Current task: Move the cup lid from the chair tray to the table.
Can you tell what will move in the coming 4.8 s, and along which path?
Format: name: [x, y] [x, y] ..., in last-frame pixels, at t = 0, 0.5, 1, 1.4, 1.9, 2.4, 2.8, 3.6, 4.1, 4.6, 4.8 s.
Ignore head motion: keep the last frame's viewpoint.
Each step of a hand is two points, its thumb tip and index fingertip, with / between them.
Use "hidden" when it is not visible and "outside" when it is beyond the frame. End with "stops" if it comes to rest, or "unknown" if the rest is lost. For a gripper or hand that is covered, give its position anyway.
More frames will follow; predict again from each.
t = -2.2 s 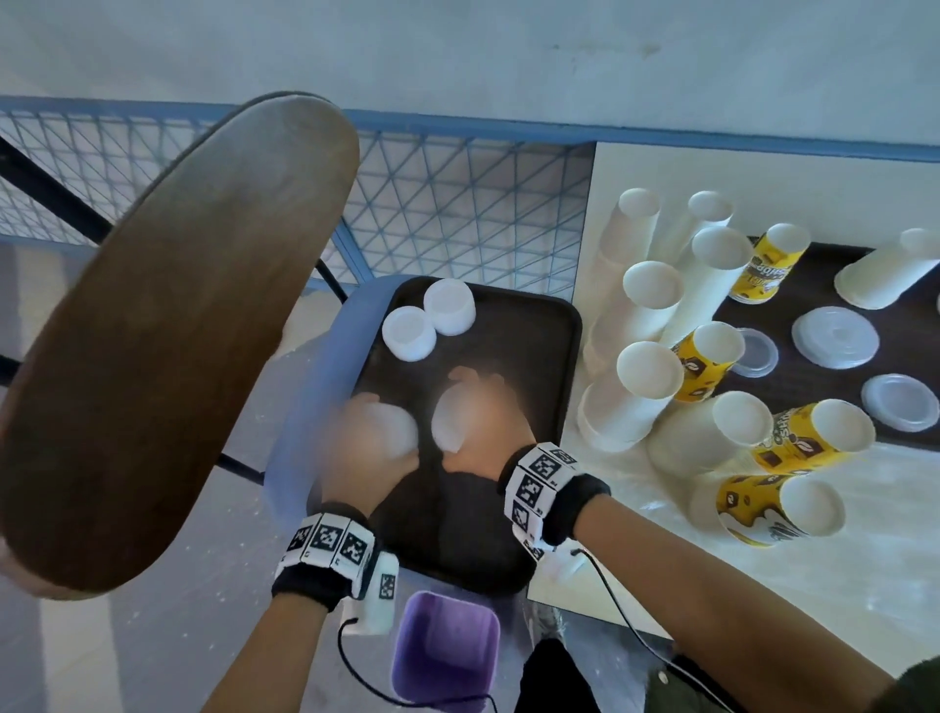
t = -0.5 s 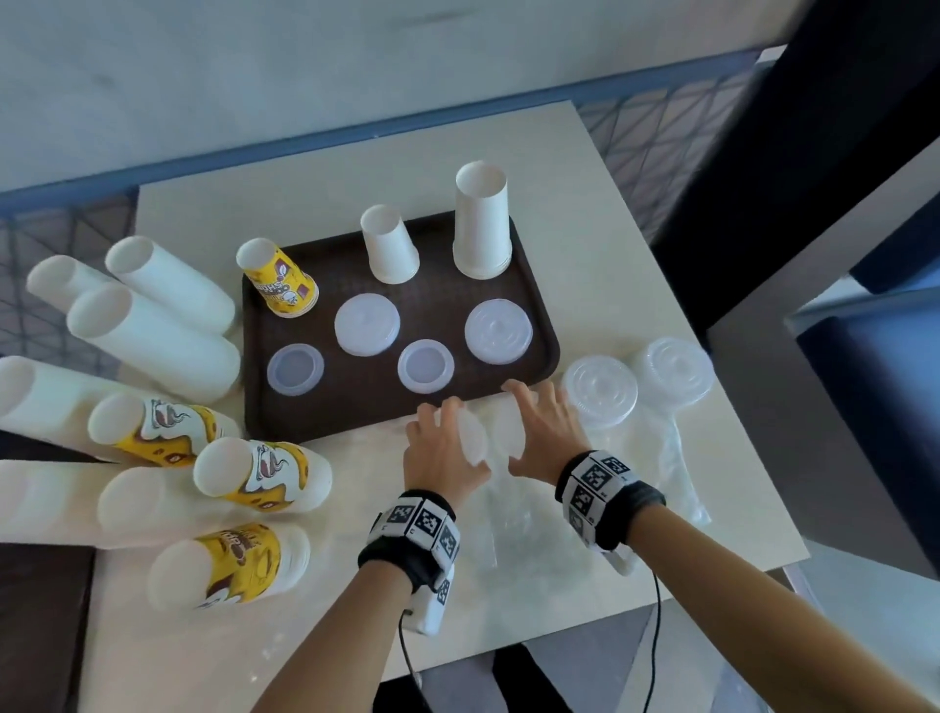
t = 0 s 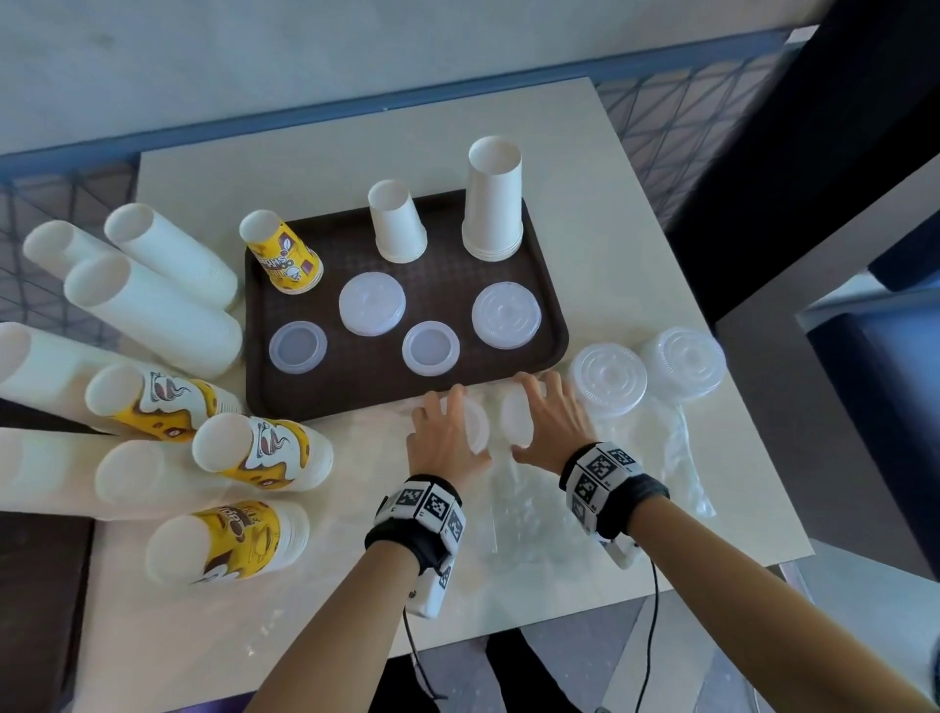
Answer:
stack of translucent cup lids: outside outside outside outside outside outside outside [33, 588] [23, 596] outside outside
left hand: [486, 452]/[458, 390] [475, 436]/[441, 378] outside outside outside outside outside outside outside outside outside
right hand: [510, 450]/[518, 378] [481, 423]/[502, 360] outside outside outside outside outside outside outside outside outside

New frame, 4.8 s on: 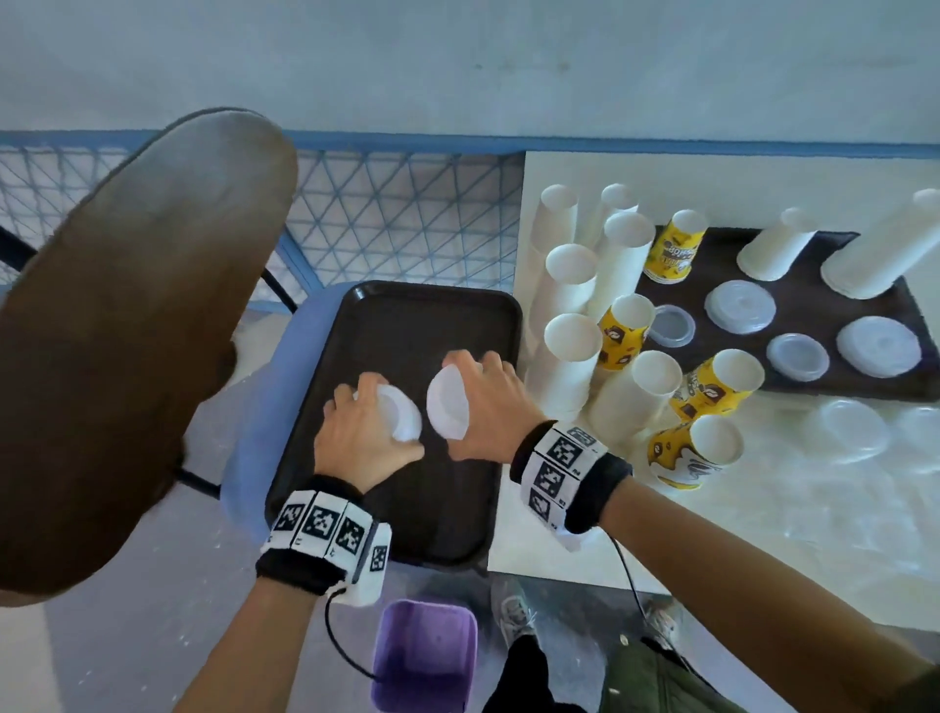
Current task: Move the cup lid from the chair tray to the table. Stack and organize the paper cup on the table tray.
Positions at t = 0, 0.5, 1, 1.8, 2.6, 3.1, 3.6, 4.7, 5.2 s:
stack of translucent cup lids: [395, 415] [745, 339] [938, 499] outside outside stops
stack of translucent cup lids: [449, 401] [835, 364] outside outside outside stops
stack of yellow printed cups: [690, 450] [690, 450] [690, 450] [690, 450] [690, 450] [690, 450] [686, 461] [672, 464] [768, 400]
stack of yellow printed cups: [714, 387] [714, 387] [714, 387] [714, 387] [714, 387] [714, 387] [706, 389] [719, 398] [883, 331]
left hand: [420, 449]/[385, 385] [758, 399]/[733, 293] outside/[924, 472] outside/[923, 484] outside [823, 438]/[764, 394] [738, 487]/[657, 446] [707, 488]/[646, 439] [825, 433]/[751, 378]
right hand: [449, 451]/[448, 366] [827, 421]/[852, 318] outside outside outside [809, 432]/[807, 378] [688, 426]/[697, 370] [688, 435]/[698, 396] [822, 363]/[845, 328]

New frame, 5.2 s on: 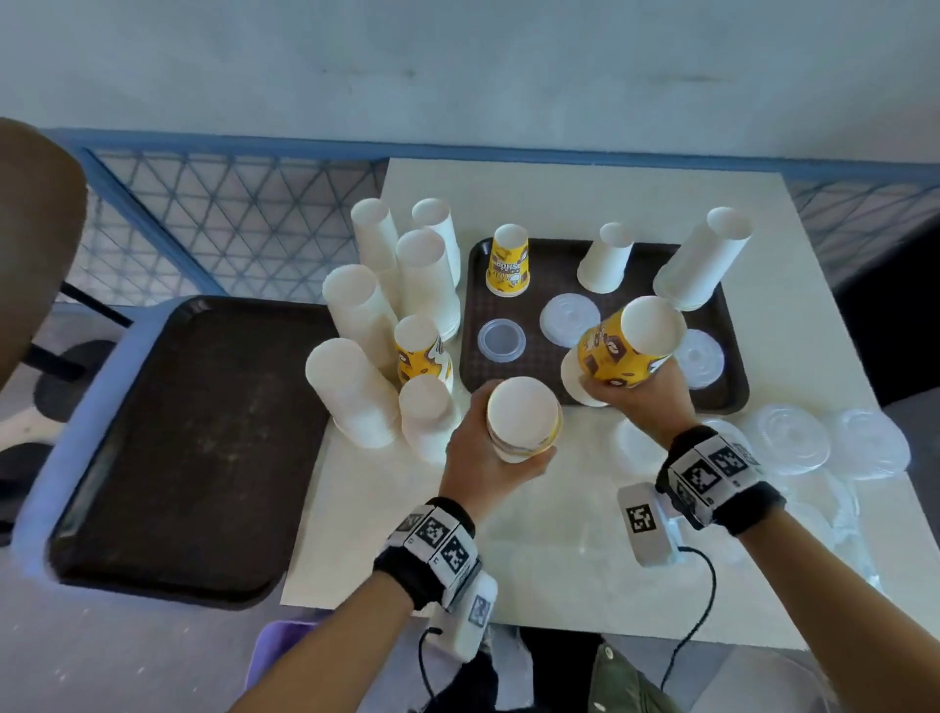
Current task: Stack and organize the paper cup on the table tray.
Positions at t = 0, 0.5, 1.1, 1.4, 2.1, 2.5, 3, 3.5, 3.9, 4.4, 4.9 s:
stack of yellow printed cups: [523, 420] [523, 200] [514, 217] [512, 236] [512, 255] hidden hidden hidden hidden hidden hidden
stack of yellow printed cups: [623, 350] [680, 219] [641, 133] [582, 119] [517, 188] stops
stack of yellow printed cups: [421, 353] [421, 353] [421, 353] [421, 353] [421, 353] [421, 353] [425, 347] [423, 355] [419, 356] [430, 354] [534, 236]
stack of small white cups: [429, 416] [429, 416] [429, 416] [429, 416] [429, 416] [429, 416] [429, 416] [429, 426] [433, 436] stops
left hand: [555, 454]/[515, 397] [561, 228]/[507, 204] [541, 242]/[496, 231] [541, 259]/[495, 243] [524, 275]/[476, 250] [499, 268]/[490, 237] [467, 406]/[411, 354] [455, 439]/[413, 373] [466, 455]/[421, 410] stops
right hand: [580, 381]/[608, 345] [630, 261]/[649, 230] [584, 174]/[601, 157] [539, 153]/[553, 140] [516, 228]/[553, 192] [485, 326]/[481, 301] [413, 376]/[420, 328] [419, 392]/[425, 337] [410, 394]/[422, 337] [419, 391]/[429, 342] [501, 286]/[510, 242]

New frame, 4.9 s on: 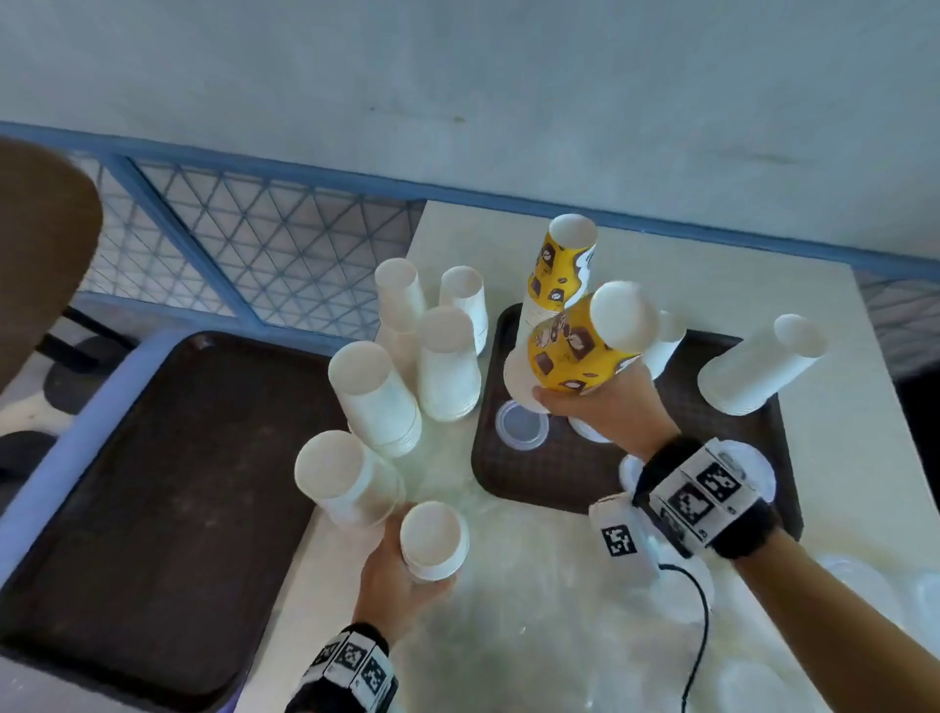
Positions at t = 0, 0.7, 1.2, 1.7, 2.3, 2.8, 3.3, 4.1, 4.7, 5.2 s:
stack of yellow printed cups: [579, 345] [583, 199] [577, 225] stops
stack of small white cups: [435, 540] [438, 524] [495, 467] [659, 292] [672, 317] stops
stack of large white cups: [348, 478] [348, 478] [348, 478] [348, 478] [348, 478] [348, 478] [348, 478] [355, 480] [361, 510] [353, 532]
stack of large white cups: [374, 397] [374, 397] [374, 397] [374, 397] [374, 397] [374, 397] [374, 397] [375, 383] [377, 387] [406, 426]
left hand: [462, 572]/[429, 512] [463, 563]/[430, 509] [534, 509]/[496, 453] [694, 346]/[642, 296] [671, 361]/[637, 294] [549, 444]/[550, 411] [368, 510]/[271, 446] [390, 512]/[333, 467] [384, 547]/[345, 493] [376, 570]/[353, 513]
right hand: [533, 397]/[549, 347] [537, 247]/[571, 208] [586, 337]/[622, 301] [545, 613]/[558, 526] [535, 624]/[556, 523] [546, 513]/[554, 465] [399, 437]/[425, 386] [352, 432]/[400, 372] [353, 434]/[398, 384] [380, 473]/[423, 413]

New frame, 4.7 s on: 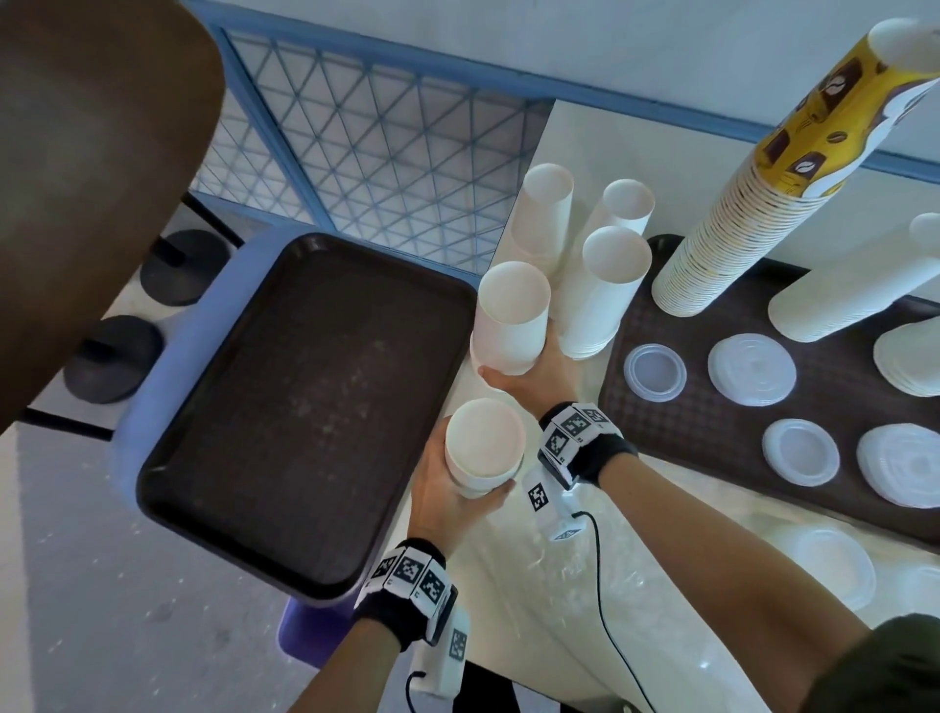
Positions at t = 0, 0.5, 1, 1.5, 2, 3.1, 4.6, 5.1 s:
stack of large white cups: [485, 444] [480, 466] [688, 432] outside outside hidden hidden hidden
stack of large white cups: [510, 316] [543, 363] outside outside outside outside stops
left hand: [515, 486]/[468, 424] [511, 509]/[476, 446] [718, 522]/[689, 441] outside outside [786, 399]/[785, 379] [563, 257]/[527, 217] [552, 265]/[513, 216]
right hand: [479, 365]/[527, 316] [511, 410]/[559, 351] outside outside outside outside [548, 334]/[607, 294] [556, 332]/[613, 291]

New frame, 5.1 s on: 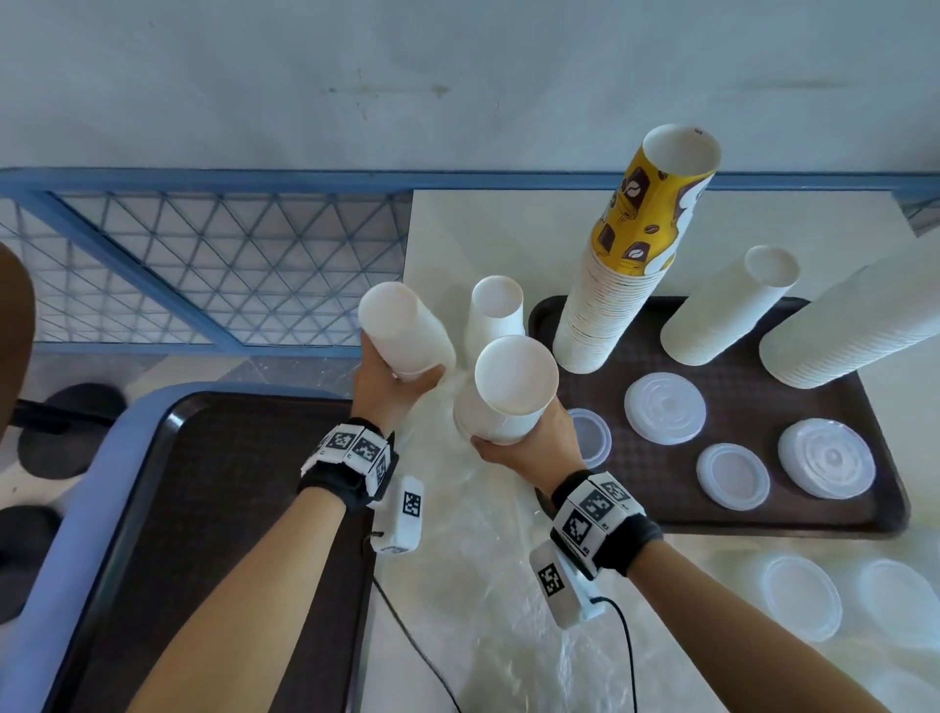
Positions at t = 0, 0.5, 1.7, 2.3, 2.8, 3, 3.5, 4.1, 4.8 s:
stack of translucent cup lids: [797, 597] [797, 597] [797, 597] [797, 597] [797, 597] [797, 597] [797, 597] [797, 597] [762, 588]
stack of small white cups: [407, 332] [604, 429] [787, 225] [778, 265] stops
stack of large white cups: [507, 390] outside outside outside stops
stack of small white cups: [495, 312] [495, 312] [495, 312] [495, 312] [495, 312] [496, 326] [478, 319] [592, 394] [696, 421]
left hand: [447, 372]/[396, 329] [638, 501]/[605, 431] [801, 279]/[743, 216] [751, 354]/[693, 289] [517, 372]/[459, 332] [522, 358]/[454, 309] [513, 351]/[458, 308] [626, 445]/[603, 382] [745, 485]/[670, 393]
right hand: [469, 444]/[513, 380] [908, 400]/outside outside [932, 338]/outside [590, 410]/[596, 380] [560, 435]/[567, 392] [576, 445]/[587, 397] [762, 625]/[777, 527] [756, 624]/[770, 562]

